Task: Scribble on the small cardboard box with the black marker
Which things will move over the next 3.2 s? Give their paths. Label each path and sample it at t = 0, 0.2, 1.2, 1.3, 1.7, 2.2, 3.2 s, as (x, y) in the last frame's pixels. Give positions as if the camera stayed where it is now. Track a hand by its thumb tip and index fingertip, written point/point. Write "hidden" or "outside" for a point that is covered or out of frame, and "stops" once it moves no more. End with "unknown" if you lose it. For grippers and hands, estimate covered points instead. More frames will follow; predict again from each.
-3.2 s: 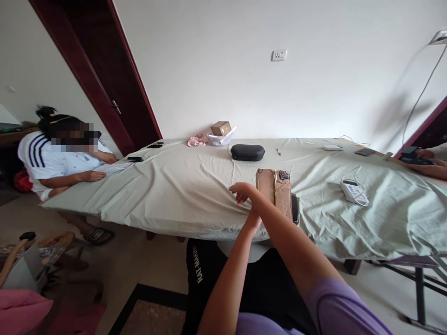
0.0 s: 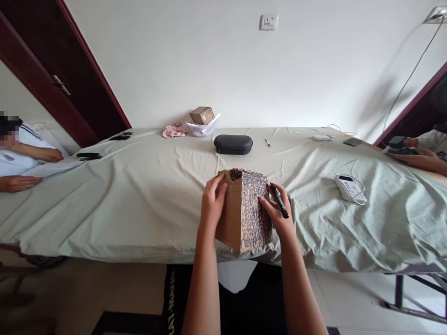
small cardboard box with scribbles: (244, 210) (244, 209) (186, 207) (186, 206) (185, 207) (186, 209) (188, 209)
black marker: (279, 200) (278, 203) (241, 198) (238, 198) (227, 201) (220, 196) hidden
right hand: (261, 197)/(269, 186) (259, 199)/(270, 185) (240, 203)/(241, 192) (237, 203)/(237, 195) (228, 204)/(227, 206) (216, 196)/(221, 193) unknown

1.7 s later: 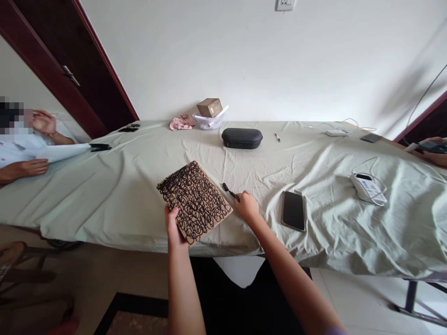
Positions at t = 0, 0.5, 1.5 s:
right hand: (237, 199)/(236, 201) (225, 190)/(229, 188) unknown

